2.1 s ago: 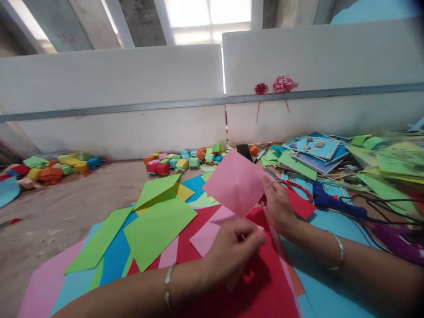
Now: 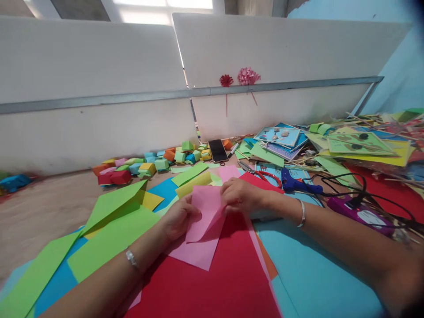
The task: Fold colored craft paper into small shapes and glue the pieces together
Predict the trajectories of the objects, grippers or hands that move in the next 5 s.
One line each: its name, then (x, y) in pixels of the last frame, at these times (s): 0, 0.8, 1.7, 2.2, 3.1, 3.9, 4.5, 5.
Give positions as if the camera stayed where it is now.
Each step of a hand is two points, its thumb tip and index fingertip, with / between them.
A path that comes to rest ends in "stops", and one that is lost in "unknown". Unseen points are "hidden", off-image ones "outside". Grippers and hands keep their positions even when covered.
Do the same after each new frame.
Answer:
pink paper square: (206, 212) (213, 206) (210, 188) (211, 181) (206, 208) (204, 225) (204, 225) (209, 229)
left hand: (203, 218)/(211, 196) (218, 210)/(220, 203) (197, 190)/(197, 186) (195, 190)/(195, 193) (201, 201)/(202, 203) (205, 203)/(204, 205) (205, 201)/(205, 204) (211, 208)/(209, 214)
right hand: (219, 211)/(227, 211) (211, 204)/(215, 188) (224, 186)/(225, 185) (224, 185)/(229, 184) (223, 202)/(229, 203) (216, 210)/(220, 215) (216, 208)/(218, 213) (215, 206)/(218, 212)

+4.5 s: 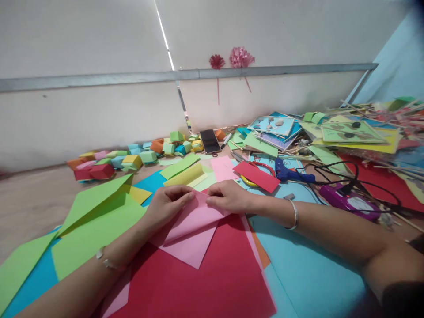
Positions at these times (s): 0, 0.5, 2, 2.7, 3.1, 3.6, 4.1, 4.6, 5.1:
pink paper square: (195, 218) (201, 223) (197, 229) (190, 221) (194, 221) (187, 227) (190, 224) (199, 216) (200, 218)
left hand: (196, 194)/(196, 197) (202, 201)/(200, 208) (198, 205)/(195, 208) (193, 199)/(190, 204) (195, 201)/(194, 206) (191, 218)/(195, 217) (189, 222)/(200, 213) (195, 233)/(198, 215) (196, 234)/(198, 215)
right hand: (208, 201)/(211, 206) (206, 199)/(209, 204) (206, 205)/(208, 210) (215, 207)/(208, 202) (214, 206)/(211, 211) (208, 212)/(201, 214) (218, 224)/(206, 230) (214, 241)/(211, 239) (246, 242)/(244, 251)

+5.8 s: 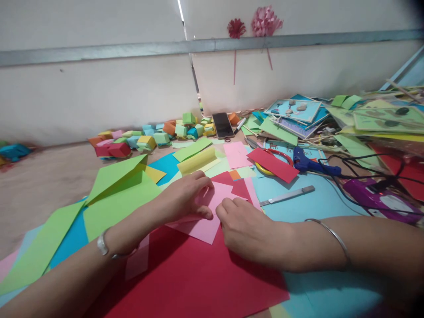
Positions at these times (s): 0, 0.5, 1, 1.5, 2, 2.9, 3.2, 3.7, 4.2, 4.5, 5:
pink paper square: (212, 203) (201, 207) (200, 207) (205, 203) (202, 197) (202, 177) (207, 197) (223, 164) (218, 183) (216, 193) (224, 165)
left hand: (215, 215)/(210, 194) (179, 224)/(212, 192) (165, 219)/(209, 195) (204, 191)/(200, 181) (210, 182)/(204, 182) (196, 165)/(190, 167) (216, 184)/(212, 183) (210, 175)/(202, 186) (222, 190)/(219, 175) (227, 208)/(223, 198) (214, 178)/(207, 171)
right hand: (227, 228)/(232, 232) (230, 226)/(234, 231) (231, 224)/(233, 228) (229, 232)/(234, 233) (218, 178)/(220, 182) (229, 168)/(230, 174) (220, 175)/(220, 180) (239, 151)/(238, 157) (228, 165)/(228, 171) (222, 176)/(221, 183) (238, 149)/(238, 155)

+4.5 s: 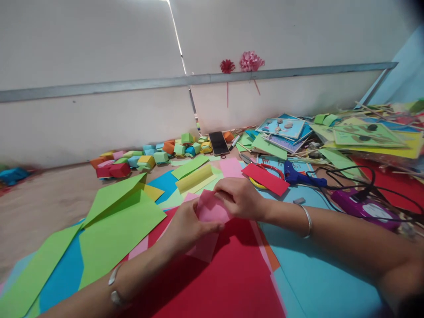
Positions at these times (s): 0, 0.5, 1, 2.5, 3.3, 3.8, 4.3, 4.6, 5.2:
pink paper square: (212, 208) (220, 182) (219, 172) hidden (207, 227) (207, 220) (211, 231) (205, 222) (199, 210)
scissors with yellow and red handles: (264, 166) (264, 166) (264, 166) (255, 172) (255, 167) (256, 175) (238, 197) (247, 185) (247, 202)
left hand: (223, 223)/(219, 213) (210, 194)/(204, 187) (203, 185)/(200, 186) unknown
right hand: (217, 192)/(217, 199) (232, 166)/(232, 171) (235, 162)/(234, 168) (262, 177)/(265, 180) (263, 168)/(264, 163) (239, 194)/(240, 179) (228, 222)/(225, 192) (239, 210)/(232, 188) (242, 217)/(246, 216)

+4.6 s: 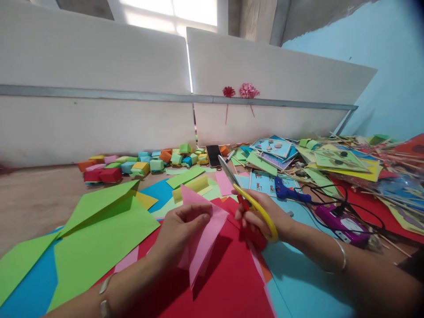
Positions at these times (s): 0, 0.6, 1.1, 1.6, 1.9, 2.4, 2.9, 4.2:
pink paper square: (204, 230) (198, 218) (198, 219) (198, 220) (197, 220) (196, 221) (197, 220) (198, 225)
scissors with yellow and red handles: (244, 196) (243, 212) (243, 213) (243, 215) (244, 215) (243, 216) (243, 212) (240, 220)
left hand: (214, 216)/(211, 208) (203, 201)/(198, 196) (205, 203)/(201, 197) (204, 204)/(200, 198) (204, 204)/(201, 199) (205, 205)/(201, 203) (205, 206)/(202, 201) (210, 208)/(206, 203)
right hand: (238, 218)/(230, 198) (240, 224)/(242, 226) (239, 226)/(243, 229) (239, 227)/(235, 225) (241, 228)/(235, 225) (241, 225)/(226, 216) (239, 223)/(227, 210) (236, 229)/(235, 229)

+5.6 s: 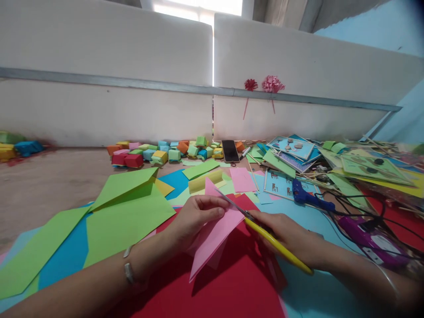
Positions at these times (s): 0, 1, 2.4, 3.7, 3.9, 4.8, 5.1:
pink paper square: (216, 228) (216, 232) (219, 239) (217, 240) (216, 240) (223, 246) (224, 247)
left hand: (230, 213)/(229, 208) (230, 215)/(230, 210) (221, 195)/(208, 188) (217, 190)/(210, 198) (217, 190)/(210, 198) (220, 197)/(213, 199) (221, 197)/(213, 200)

